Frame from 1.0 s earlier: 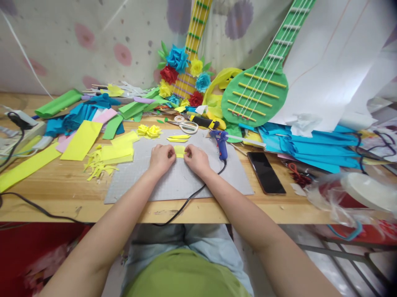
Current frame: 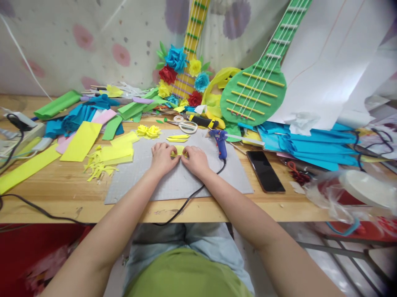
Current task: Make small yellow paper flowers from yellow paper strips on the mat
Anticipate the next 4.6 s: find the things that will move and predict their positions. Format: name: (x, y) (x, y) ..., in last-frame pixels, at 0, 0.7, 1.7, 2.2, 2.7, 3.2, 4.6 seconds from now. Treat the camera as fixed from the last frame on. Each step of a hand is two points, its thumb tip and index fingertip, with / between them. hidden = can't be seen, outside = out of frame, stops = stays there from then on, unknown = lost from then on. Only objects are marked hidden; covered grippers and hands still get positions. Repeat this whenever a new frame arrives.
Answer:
small yellow paper piece: (179, 150) (179, 151) (180, 156) (181, 159) (182, 148) (179, 151) (183, 151)
left hand: (180, 156)/(176, 154) (168, 156)/(176, 154) (181, 152)/(185, 149) (183, 155)/(187, 151) (178, 144)/(176, 141) (170, 156)/(172, 149) (176, 156)/(178, 153)
right hand: (183, 156)/(184, 154) (188, 157)/(184, 155) (196, 152)/(194, 148) (197, 152)/(194, 148) (191, 153)/(189, 147) stops

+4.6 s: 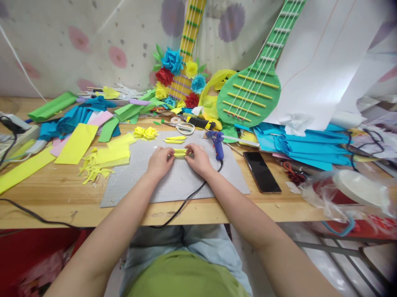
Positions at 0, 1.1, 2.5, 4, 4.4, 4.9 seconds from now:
left hand: (173, 157)/(175, 155) (173, 154)/(169, 146) (172, 156)/(175, 156) (176, 153)/(175, 152) (177, 158)/(176, 152) (180, 152)/(178, 151)

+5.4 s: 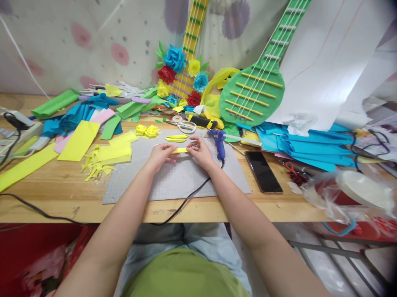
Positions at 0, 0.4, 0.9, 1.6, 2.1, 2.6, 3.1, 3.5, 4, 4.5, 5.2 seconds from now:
left hand: (179, 148)/(178, 148) (179, 151)/(177, 149) (184, 152)/(180, 151) (185, 153)/(176, 149) (186, 154)/(177, 152) (185, 152)/(181, 153) (184, 150)/(182, 154) (181, 150)/(176, 154) (175, 147)/(169, 153) (180, 148)/(174, 146) (182, 152)/(179, 146)

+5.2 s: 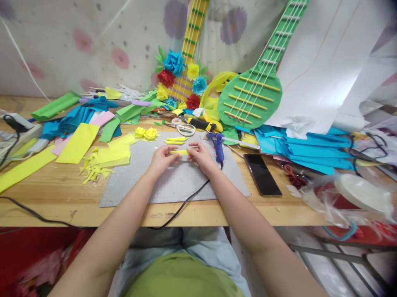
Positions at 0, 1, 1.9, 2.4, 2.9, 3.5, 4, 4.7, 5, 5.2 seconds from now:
small yellow paper piece: (180, 153) (181, 153) (189, 149) (188, 150) (186, 151) (186, 152) (185, 154) (186, 153) stops
left hand: (181, 154)/(178, 148) (180, 151)/(176, 149) (182, 150)/(175, 148) (181, 152)/(175, 150) (177, 148)/(176, 149) (182, 156)/(176, 151) (181, 157)/(176, 152) (182, 155)/(177, 152) (175, 149)/(172, 148) (164, 142)/(161, 142)
right hand: (186, 149)/(190, 146) (185, 151)/(188, 147) (184, 148)/(192, 142) (182, 152)/(191, 140) (182, 153)/(190, 142) (180, 153)/(188, 142) (191, 146)/(192, 144) (193, 146)/(194, 145) stops

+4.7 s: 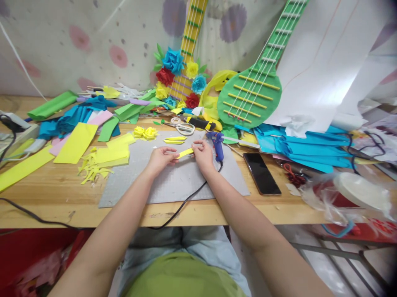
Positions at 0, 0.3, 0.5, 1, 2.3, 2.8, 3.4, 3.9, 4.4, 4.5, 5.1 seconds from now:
small yellow paper piece: (185, 153) (184, 151) (183, 151) (176, 139) (176, 139) (176, 139) hidden hidden hidden hidden hidden
small yellow paper piece: hidden hidden hidden (114, 154) (121, 154) (120, 146) (152, 140) (177, 150) stops
left hand: (181, 154)/(176, 151) (174, 148)/(171, 148) (163, 141)/(160, 141) (155, 141)/(156, 144) (122, 159)/(124, 153) (122, 149)/(119, 145) (153, 144)/(154, 134) (172, 159)/(172, 146) (168, 155)/(165, 146) (168, 155)/(166, 147) (168, 154)/(163, 146)
right hand: (192, 145)/(194, 144) (194, 145)/(196, 144) (194, 143)/(195, 143) (185, 137)/(185, 136) (187, 147)/(187, 147) (187, 147)/(186, 148) (183, 151)/(184, 140) (186, 154)/(183, 148) (188, 155)/(187, 151) (188, 155)/(186, 151) (188, 152)/(187, 146)

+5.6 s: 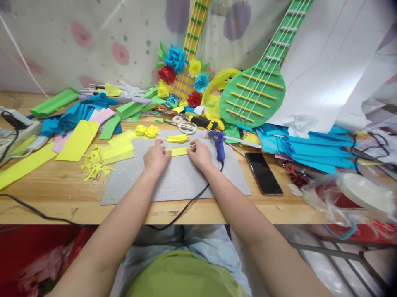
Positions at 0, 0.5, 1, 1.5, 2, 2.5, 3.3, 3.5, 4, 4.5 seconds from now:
left hand: (169, 151)/(163, 143) (169, 151)/(165, 147) (173, 151)/(171, 151) (180, 154)/(171, 150) (178, 153)/(171, 150) (177, 153)/(171, 150) (173, 156)/(169, 151) (173, 156)/(170, 152) (166, 146)/(166, 142) (169, 152)/(168, 141)
right hand: (190, 150)/(189, 145) (190, 150)/(189, 145) (191, 149)/(190, 145) (182, 151)/(187, 142) (187, 152)/(188, 142) (183, 151)/(179, 147) (183, 153)/(178, 146) (184, 154)/(177, 146) (184, 149)/(178, 151) (180, 157)/(176, 158)

